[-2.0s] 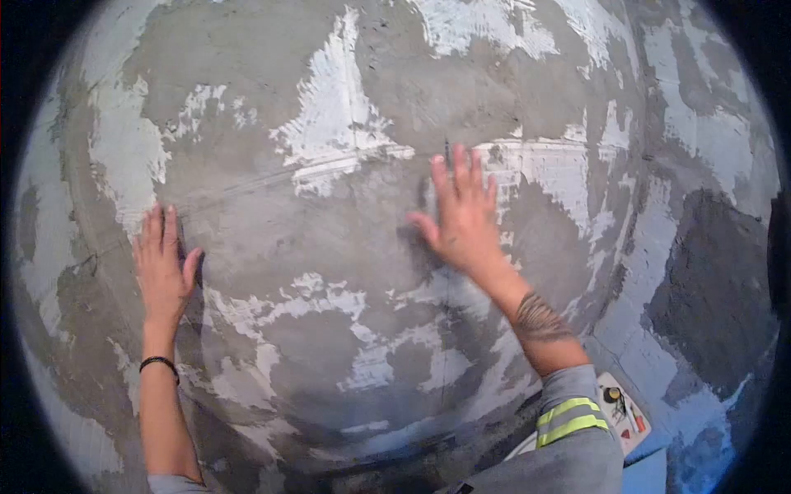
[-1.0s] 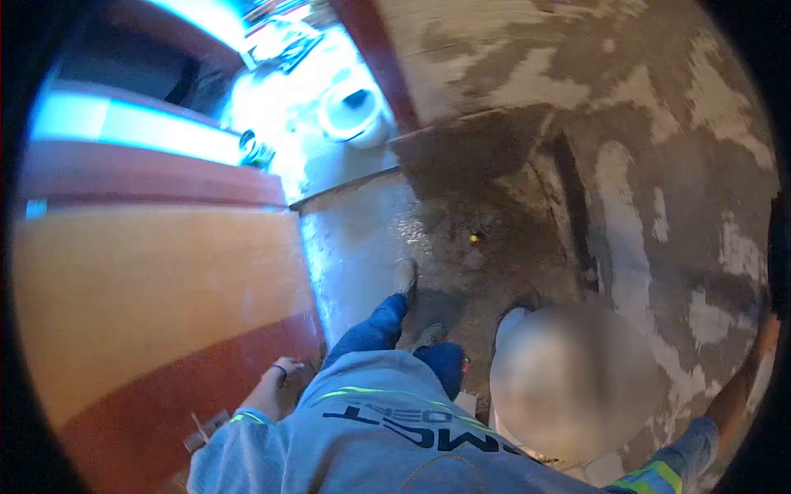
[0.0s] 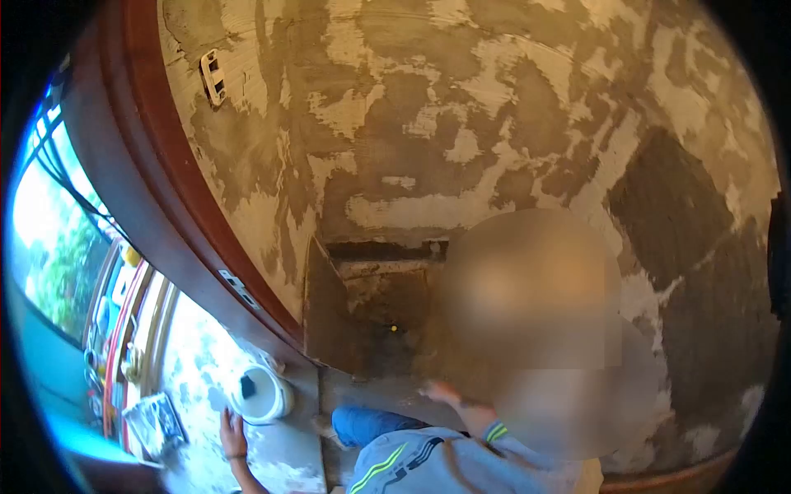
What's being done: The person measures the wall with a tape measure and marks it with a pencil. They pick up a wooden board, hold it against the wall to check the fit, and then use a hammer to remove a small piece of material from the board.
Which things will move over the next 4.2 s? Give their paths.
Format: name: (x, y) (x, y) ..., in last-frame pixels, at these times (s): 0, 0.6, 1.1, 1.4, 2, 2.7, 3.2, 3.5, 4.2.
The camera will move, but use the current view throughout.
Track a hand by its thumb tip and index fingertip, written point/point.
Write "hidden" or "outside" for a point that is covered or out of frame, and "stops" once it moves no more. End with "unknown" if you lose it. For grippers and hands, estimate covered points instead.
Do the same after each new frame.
left hand: (239, 416)/(225, 404) (178, 375)/(181, 368) (228, 395)/(235, 391) (257, 410)/(260, 404) (267, 405)/(272, 400) (250, 379)/(250, 372) (240, 356)/(243, 353) (222, 363)/(221, 360) (392, 341)/(397, 333)
right hand: (417, 388)/(425, 387) (222, 401)/(227, 391) (240, 385)/(240, 381) (263, 394)/(264, 394) (269, 388)/(274, 390) (238, 378)/(246, 367) (319, 479)/(325, 476) (380, 471)/(375, 479) (478, 486)/(480, 487)

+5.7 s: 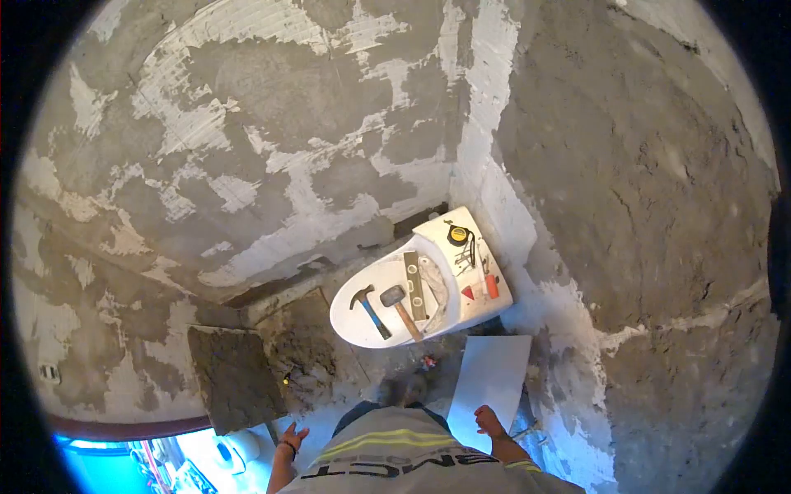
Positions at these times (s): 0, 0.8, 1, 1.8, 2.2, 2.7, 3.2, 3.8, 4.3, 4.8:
yellow and black tape measure: (459, 235) (459, 235) (459, 235) (459, 235) (459, 235) (455, 227) (452, 220) (407, 270) (380, 342) (385, 312)
left hand: (311, 427)/(293, 420) (292, 421)/(291, 422) (303, 441)/(302, 443) (294, 425)/(298, 429) (279, 417)/(281, 416) unknown
right hand: (469, 420)/(468, 412) (475, 403)/(476, 407) (471, 428)/(477, 434) (472, 417)/(470, 420) (435, 338)/(439, 342) unknown

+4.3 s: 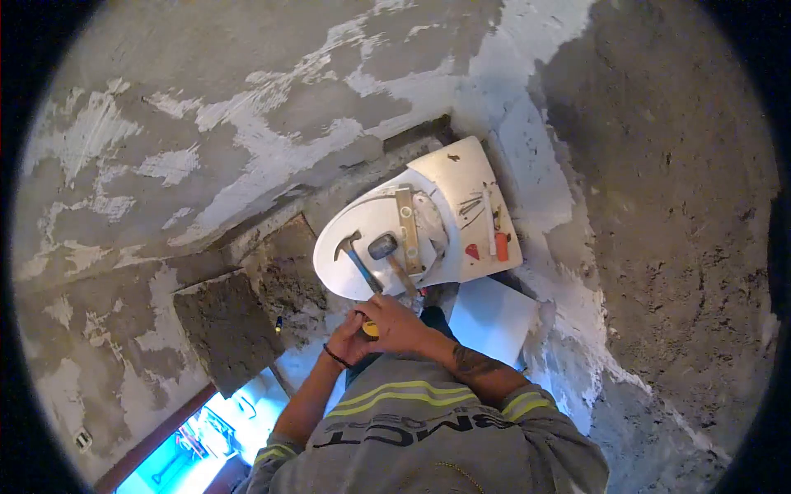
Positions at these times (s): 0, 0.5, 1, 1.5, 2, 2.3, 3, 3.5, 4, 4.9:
yellow and black tape measure: (370, 326) (374, 296) (421, 214) (470, 50) outside outside (445, 30) (462, 203) (515, 303) (448, 214)
left hand: (359, 311)/(370, 299) (329, 299)/(329, 283) (380, 195)/(384, 179) unknown
right hand: (367, 344)/(360, 305) (363, 323)/(355, 279) (429, 259)/(438, 175) (459, 39)/(454, 25) outside outside (443, 14)/(443, 3) (450, 211)/(458, 179) (513, 301)/(507, 283) (426, 227)/(431, 192)

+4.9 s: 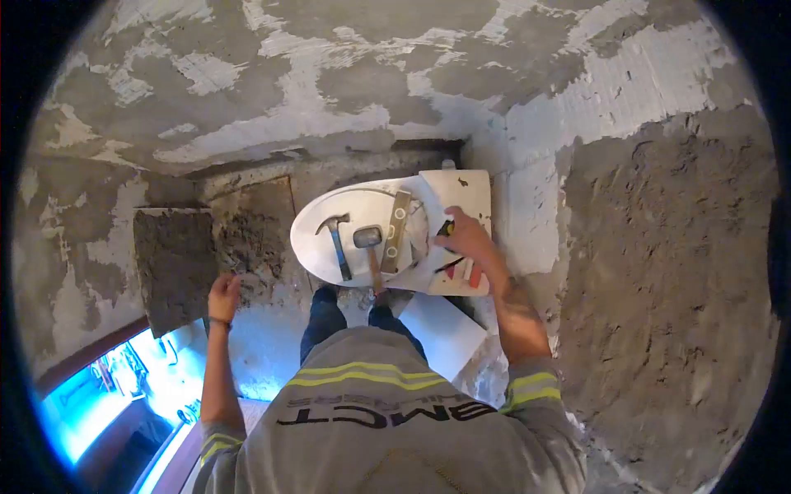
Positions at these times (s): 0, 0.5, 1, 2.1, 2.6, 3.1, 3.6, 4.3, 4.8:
yellow and black tape measure: (446, 230) (459, 204) (408, 275) hidden hidden hidden hidden (113, 418) hidden
left hand: (237, 279)/(237, 279) (305, 451)/(307, 446) (281, 416)/(285, 414) (352, 445)/(358, 439) (415, 417)/(417, 415) (277, 456)/(281, 454) (149, 428)/(149, 425) (133, 411)/(137, 411) (95, 396)/(97, 395)
right hand: (435, 235)/(447, 207) (454, 209)/(460, 179) (442, 227)/(447, 224) (207, 346)/(209, 342) (265, 361)/(265, 354) (208, 359)/(208, 355) (195, 363)/(196, 361) (112, 357)/(114, 356) (115, 368)/(117, 368)

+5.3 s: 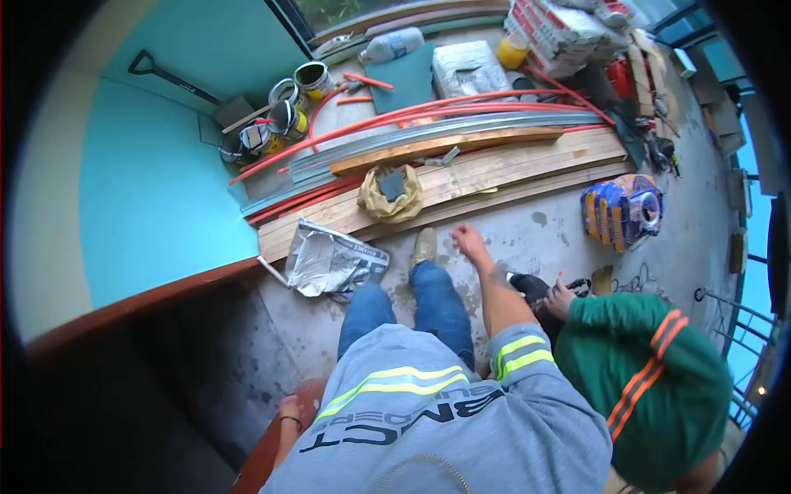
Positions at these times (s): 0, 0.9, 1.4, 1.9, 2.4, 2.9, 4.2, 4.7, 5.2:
long brown wooden board: (445, 146) (446, 127) (447, 112) (523, 252) (515, 409) (493, 485) outside outside outside

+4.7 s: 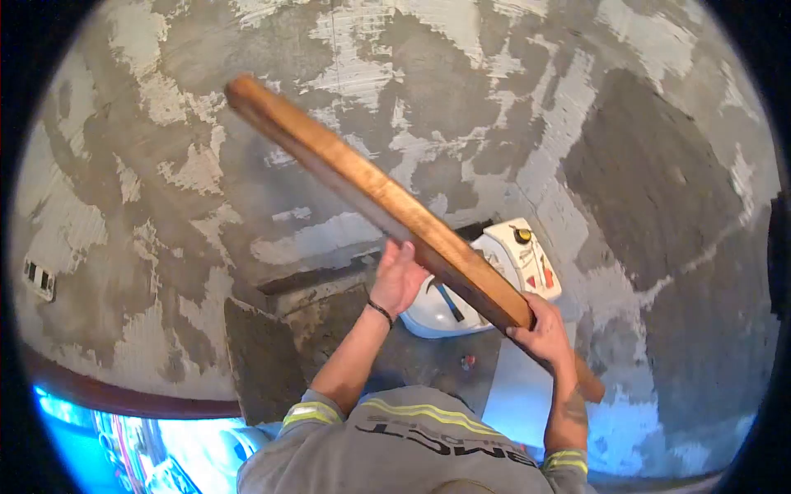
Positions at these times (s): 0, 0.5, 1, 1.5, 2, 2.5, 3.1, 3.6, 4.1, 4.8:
long brown wooden board: (414, 228) (419, 127) (400, 87) (394, 91) (408, 102) (416, 104) (420, 87) (428, 124) (434, 185) (454, 128)
left hand: (402, 245)/(416, 216) (349, 122)/(358, 121) (335, 96)/(341, 105) (327, 106)/(332, 104) (318, 96)/(324, 100) (339, 116)/(341, 105) (355, 90)/(356, 98) (345, 120)/(350, 129) (350, 199)/(359, 205) (362, 219)/(368, 226)
right hand: (514, 328)/(521, 294) (470, 138)/(464, 104) (433, 93)/(426, 69) (443, 97)/(436, 73) (494, 98)/(509, 99) (491, 109)/(496, 100) (487, 81)/(508, 98) (477, 118)/(498, 137) (473, 166)/(504, 173) (436, 147)/(473, 131)

